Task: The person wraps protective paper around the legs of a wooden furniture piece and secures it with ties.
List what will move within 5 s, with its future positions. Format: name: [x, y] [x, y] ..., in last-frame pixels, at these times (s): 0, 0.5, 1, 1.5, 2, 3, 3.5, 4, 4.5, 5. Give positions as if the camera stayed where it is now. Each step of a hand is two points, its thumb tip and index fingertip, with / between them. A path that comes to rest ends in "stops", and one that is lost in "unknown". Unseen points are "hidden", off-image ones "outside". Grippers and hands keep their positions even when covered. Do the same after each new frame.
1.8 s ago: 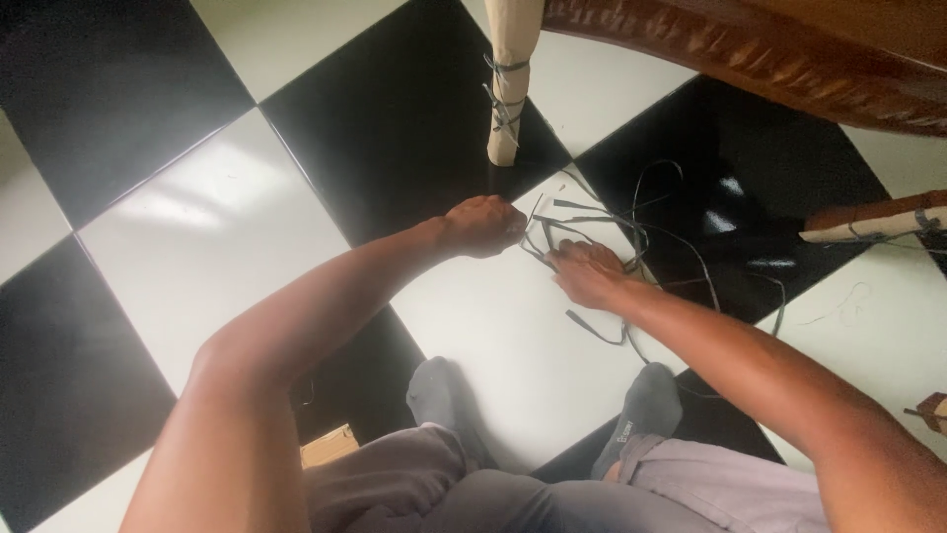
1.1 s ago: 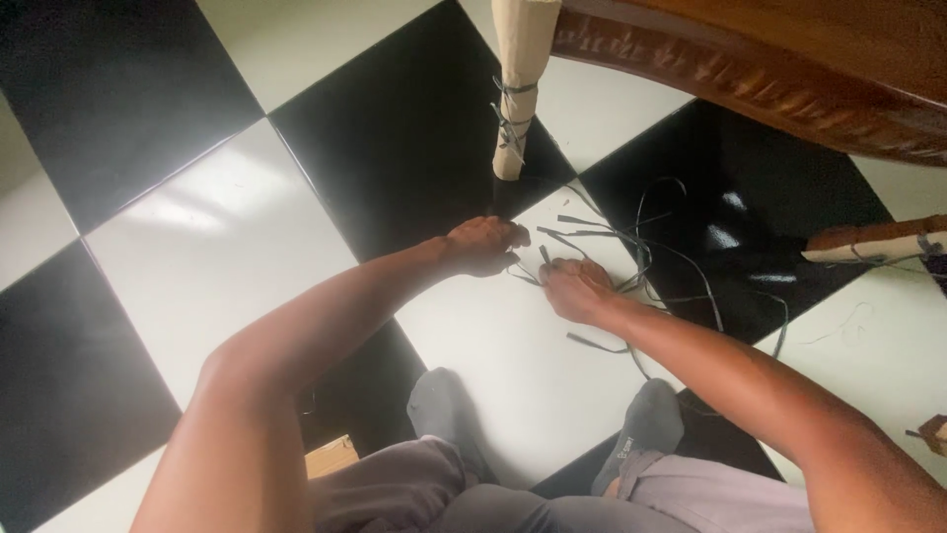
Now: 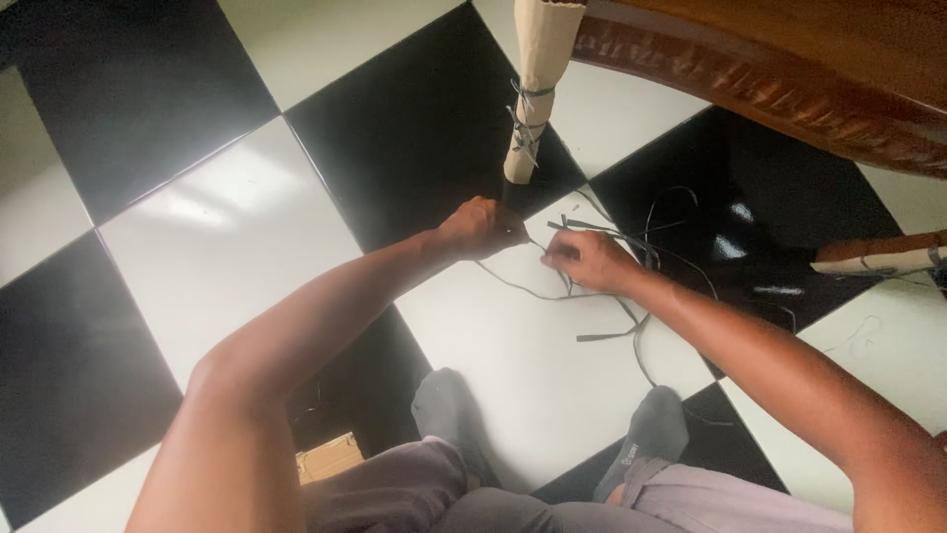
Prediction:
black plastic tie strip: [536, 244] [540, 216] [560, 187] [569, 137] [532, 154] [508, 173] [487, 162] hidden hidden hidden
left hand: [522, 236]/[518, 236] [518, 211]/[519, 217] [495, 178]/[495, 183] [511, 140]/[520, 117] [507, 153]/[509, 151] [495, 171]/[495, 171] [475, 175]/[477, 170] [483, 197]/[479, 176] [510, 217]/[500, 201] [513, 213]/[510, 187]
right hand: [547, 262]/[553, 261] [561, 225]/[564, 228] [615, 216]/[617, 214] [591, 159]/[587, 161] [542, 160]/[540, 160] [515, 207]/[520, 217] [494, 198]/[489, 189] [455, 154]/[461, 155] [448, 142]/[453, 144] [439, 135]/[452, 137]

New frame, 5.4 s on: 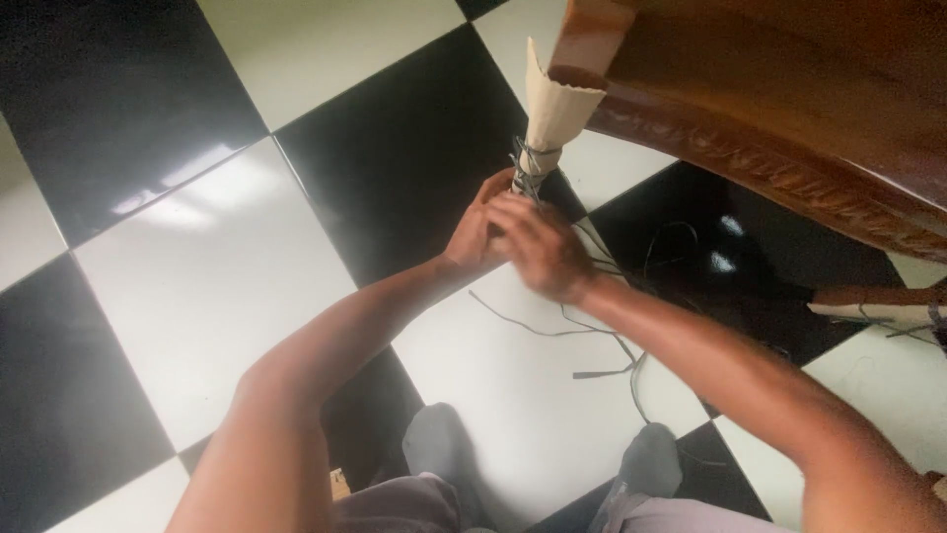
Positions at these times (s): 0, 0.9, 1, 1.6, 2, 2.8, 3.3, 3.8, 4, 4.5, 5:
black plastic tie strip: [512, 203] [536, 205] [533, 205] [534, 197] [533, 199] [527, 209] [530, 206] [534, 202] [527, 205] [515, 216] [520, 211]
left hand: [534, 242]/[526, 181] [518, 220]/[527, 209] [518, 218]/[532, 186] [515, 214]/[514, 195] [497, 222]/[502, 219] [522, 233]/[521, 231] [515, 225]/[513, 228] [513, 221]/[508, 224] [514, 222]/[509, 232] [516, 227]/[512, 236] [522, 227]/[520, 226]
right hand: [499, 236]/[491, 212] [534, 179]/[539, 173] [547, 178]/[547, 175] [561, 202]/[564, 203] [540, 234]/[544, 236] [526, 243]/[528, 249] [533, 247]/[535, 255] [549, 259]/[554, 265] [530, 257]/[532, 263] [509, 253]/[515, 259] [521, 219]/[526, 219]

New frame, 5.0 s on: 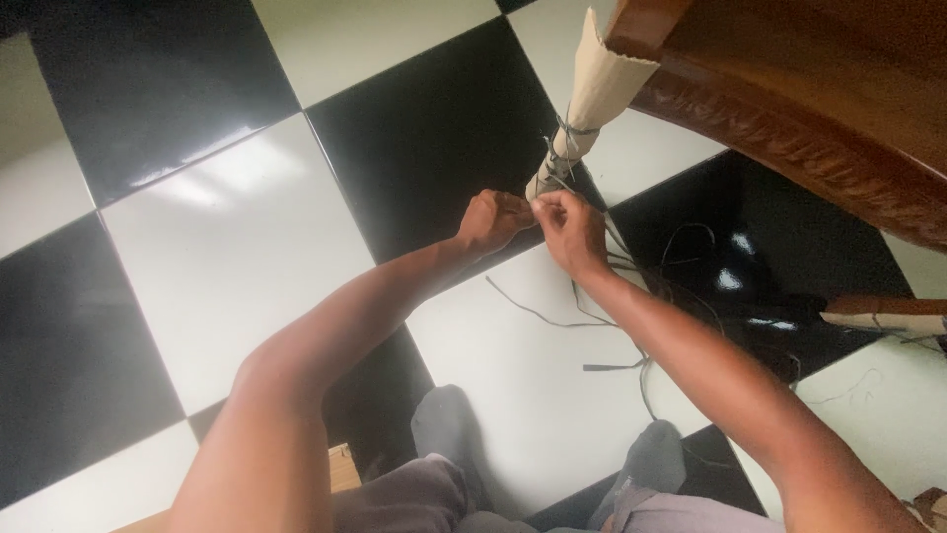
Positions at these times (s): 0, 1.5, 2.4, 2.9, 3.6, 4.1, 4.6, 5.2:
left hand: [537, 215]/[534, 216] [513, 185]/[524, 190] [531, 200]/[536, 198] [530, 206]/[530, 203] [516, 176]/[514, 180] [519, 171]/[519, 174] [516, 186]/[513, 183] [529, 202]/[527, 206]
right hand: [537, 207]/[540, 208] [544, 209]/[546, 205] [541, 205]/[542, 203] [546, 210]/[544, 203] [554, 218]/[557, 219] [550, 222]/[555, 225] [550, 226]/[553, 228] [528, 224]/[536, 221]

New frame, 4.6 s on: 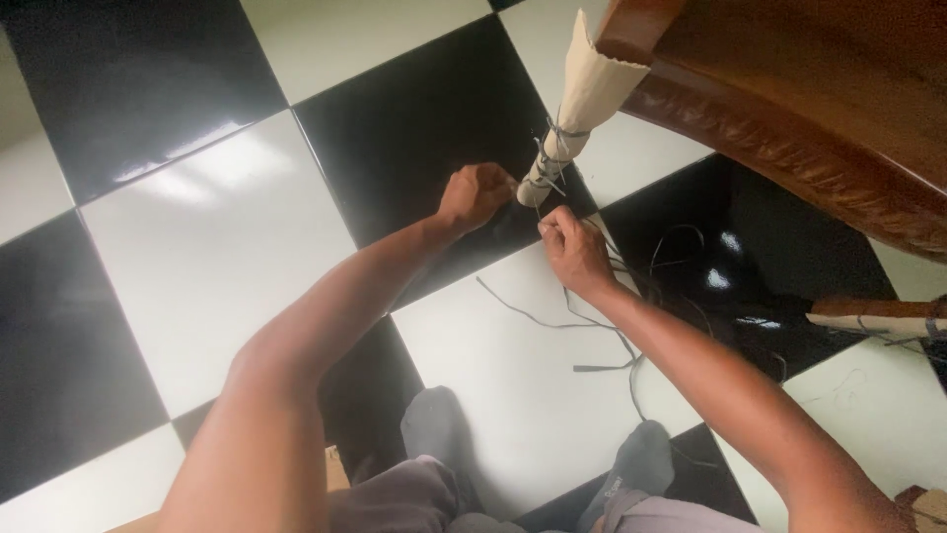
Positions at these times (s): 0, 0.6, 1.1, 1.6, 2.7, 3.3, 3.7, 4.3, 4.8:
left hand: [511, 186]/[508, 184] [524, 203]/[522, 207] [531, 211]/[528, 211] [523, 210]/[523, 207] [524, 190]/[522, 199] [522, 187]/[524, 196] [520, 185]/[522, 196] [527, 204]/[526, 192] [524, 198]/[528, 189]
right hand: [545, 227]/[548, 229] [523, 225]/[531, 222] [530, 195]/[534, 203] [536, 199]/[535, 192] [532, 205]/[534, 199] [536, 201]/[537, 194] stops

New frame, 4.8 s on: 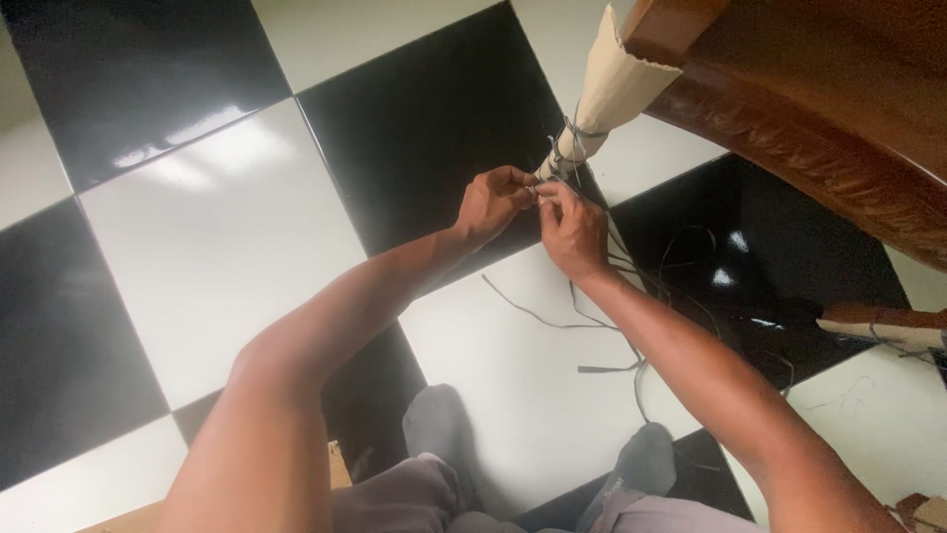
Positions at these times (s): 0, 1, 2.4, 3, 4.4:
right hand: [544, 200]/[544, 188] [544, 201]/[541, 189] [548, 203]/[543, 193] [546, 211]/[551, 203] [542, 214]/[544, 219]

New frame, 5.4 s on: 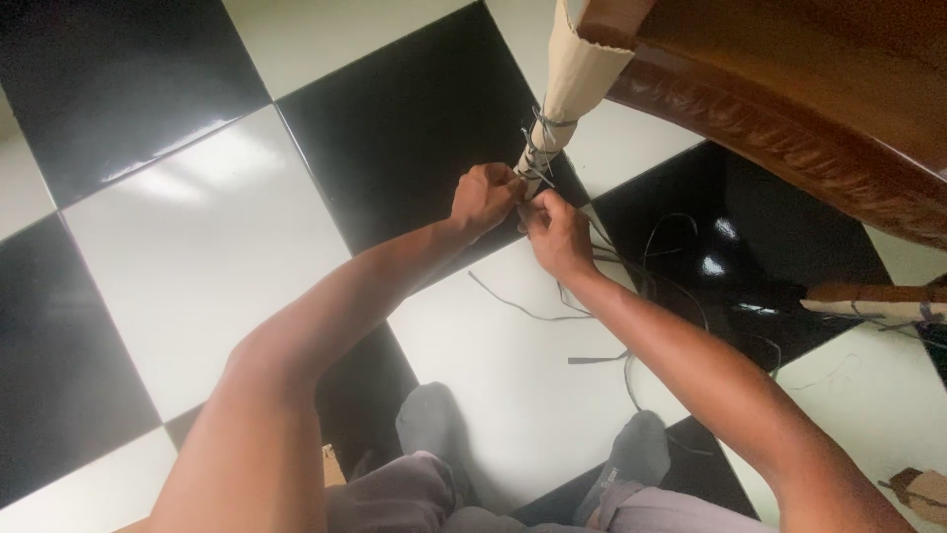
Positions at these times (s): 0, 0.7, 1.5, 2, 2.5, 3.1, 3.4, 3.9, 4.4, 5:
black plastic tie strip: [527, 185] [576, 183] stops
black plastic tie strip: [542, 317] [542, 317] [542, 273] [583, 266] [630, 224] [606, 230] [605, 228] [599, 179] [569, 199] [553, 219]
tangle of loose black tie strips: [621, 269] [621, 269] [621, 269] [621, 269] [621, 269] [621, 269] [606, 340] [611, 353] stops
left hand: [520, 183]/[518, 190] [513, 200]/[513, 203] [525, 276]/[543, 279] [544, 260]/[539, 257] [522, 210]/[525, 214] [495, 213]/[492, 221] [497, 214]/[503, 178] [541, 192]/[560, 154] [536, 197]/[542, 190] [504, 219]/[506, 220]
right hand: [523, 206]/[528, 216] [545, 291]/[544, 290] [540, 283]/[541, 293] [607, 270]/[617, 267] [720, 273]/[705, 262] [631, 277]/[624, 256] [591, 276]/[579, 267] [605, 190]/[601, 183] [562, 203]/[570, 206] [560, 237]/[559, 238]

